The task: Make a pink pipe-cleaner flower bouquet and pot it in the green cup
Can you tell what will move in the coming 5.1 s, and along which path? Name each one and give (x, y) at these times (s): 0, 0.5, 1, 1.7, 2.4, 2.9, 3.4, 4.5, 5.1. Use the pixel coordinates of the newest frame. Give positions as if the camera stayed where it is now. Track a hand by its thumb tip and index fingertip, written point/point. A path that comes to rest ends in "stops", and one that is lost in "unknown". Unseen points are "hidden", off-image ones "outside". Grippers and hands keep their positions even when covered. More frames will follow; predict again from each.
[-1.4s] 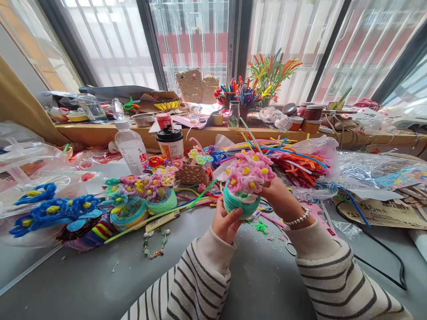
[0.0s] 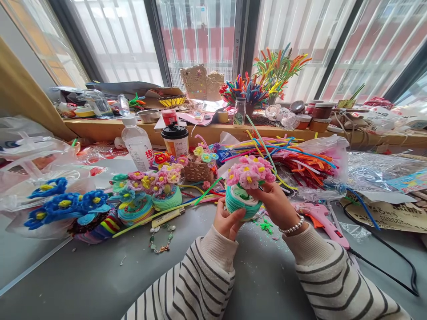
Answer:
green cup with pink pipe-cleaner flowers: (246, 189) (245, 188) (235, 182) (242, 192) (237, 196) (238, 199) (243, 182) (247, 185) (247, 187)
left hand: (245, 210)/(232, 194) (243, 209)/(233, 192) (214, 192)/(244, 193) (216, 192)/(245, 195) (217, 190)/(248, 210) (222, 190)/(248, 215) (230, 199)/(230, 184) (243, 216)/(227, 195) (240, 218)/(227, 196)
right hand: (246, 189)/(242, 179) (246, 188)/(242, 177) (260, 191)/(252, 182) (250, 217)/(242, 187) (245, 223)/(241, 200) (246, 224)/(239, 201) (248, 187)/(244, 169) (247, 189)/(246, 171) (245, 194)/(243, 175)

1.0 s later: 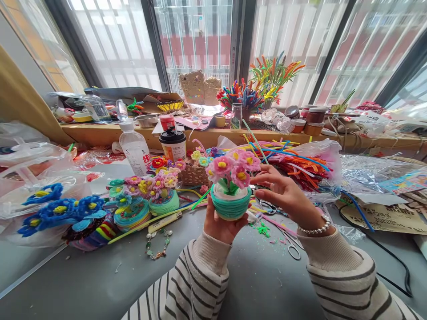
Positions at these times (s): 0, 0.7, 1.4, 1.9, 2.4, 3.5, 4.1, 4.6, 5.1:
green cup with pink pipe-cleaner flowers: (232, 186) (238, 196) (233, 200) (234, 203) (239, 186) (243, 189) stops
left hand: (211, 197)/(240, 197) (213, 197)/(242, 199) (213, 195)/(244, 214) (219, 194)/(244, 219) (226, 203)/(227, 189) (239, 220)/(224, 199) (236, 222)/(224, 201) (230, 213)/(234, 199) (224, 206)/(239, 200)
right hand: (255, 195)/(248, 186) (245, 221)/(238, 191) (240, 227)/(237, 204) (242, 228)/(235, 205) (244, 192)/(239, 174) (242, 193)/(242, 175) (241, 198)/(239, 179) (246, 194)/(241, 176) (250, 191)/(241, 181)

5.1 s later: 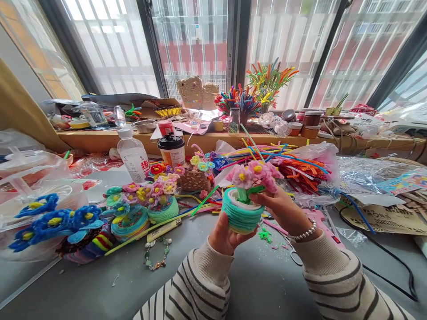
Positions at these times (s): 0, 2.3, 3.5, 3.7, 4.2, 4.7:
green cup with pink pipe-cleaner flowers: (246, 196) (240, 191) (255, 195) (248, 189) stops
left hand: (225, 212)/(240, 205) (255, 217)/(223, 199) (240, 215)/(246, 196) (246, 216)/(236, 191) (248, 218)/(232, 197) (247, 221)/(231, 199)
right hand: (251, 196)/(242, 186) (249, 196)/(245, 195) (257, 198)/(249, 177) (253, 192)/(247, 184) (251, 191)/(248, 179) (249, 193)/(245, 178)

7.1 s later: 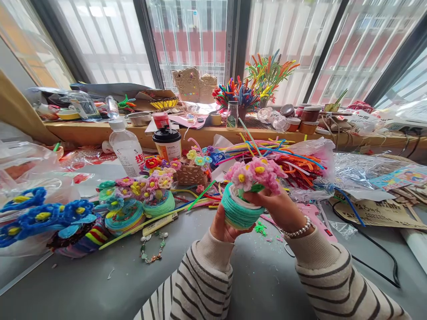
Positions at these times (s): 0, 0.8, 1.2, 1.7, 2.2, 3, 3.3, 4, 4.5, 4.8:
green cup with pink pipe-cleaner flowers: (247, 194) (232, 178) (234, 181) (237, 183) (236, 184) (229, 182) (234, 184) (239, 184) (254, 193) (253, 193)
left hand: (221, 206)/(242, 198) (235, 202)/(224, 189) (242, 209)/(221, 198) (246, 211)/(222, 199) (244, 213)/(224, 199) (241, 208)/(216, 201) (242, 210)/(217, 202) (231, 210)/(232, 190) (224, 205)/(250, 205) (227, 207)/(249, 203)
right hand: (244, 196)/(240, 179) (252, 183)/(250, 178) (252, 192)/(248, 182) (252, 189)/(252, 185) (254, 189)/(258, 190) (244, 194)/(240, 186) (236, 201)/(236, 187) (256, 190)/(252, 180) (258, 197)/(251, 186) (255, 196)/(248, 183)

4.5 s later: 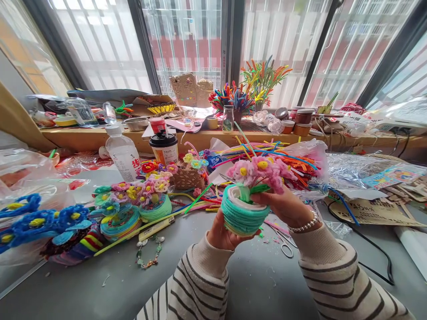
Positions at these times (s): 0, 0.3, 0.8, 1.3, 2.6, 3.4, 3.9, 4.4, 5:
green cup with pink pipe-cleaner flowers: (248, 195) (247, 195) (245, 197) (246, 200) (234, 190) (235, 188) (238, 188) (230, 188) (238, 189)
left hand: (219, 207)/(245, 207) (222, 209)/(244, 205) (218, 214)/(239, 200) (217, 215)/(239, 201) (228, 222)/(226, 198) (227, 212)/(235, 194) (226, 217)/(229, 194) (228, 222)/(223, 193) (227, 221)/(230, 195)
right hand: (251, 199)/(244, 188) (248, 198)/(242, 184) (243, 200)/(236, 183) (242, 205)/(235, 184) (262, 181)/(261, 167) (256, 186)/(254, 183) (270, 177)/(269, 167) (258, 183)/(253, 168) (259, 183)/(255, 176)

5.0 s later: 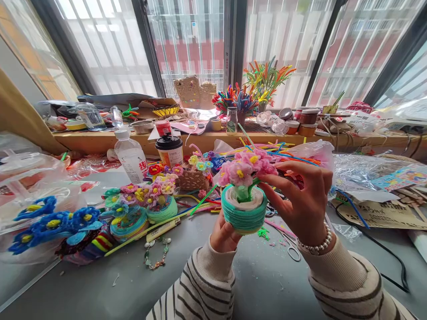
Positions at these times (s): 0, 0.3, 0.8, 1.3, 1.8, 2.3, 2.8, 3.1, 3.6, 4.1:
green cup with pink pipe-cleaner flowers: (244, 192) (239, 188) (240, 187) (240, 190) (240, 189) (240, 191) (240, 191) (236, 186) (240, 190) (247, 193)
right hand: (265, 186)/(261, 178) (262, 190)/(260, 182) (253, 199)/(250, 191) (257, 200)/(253, 195) (255, 196)/(256, 194) (258, 197)/(259, 191) (264, 188)/(263, 185) (259, 197)/(256, 196) (253, 193)/(248, 188) (250, 194)/(245, 178)

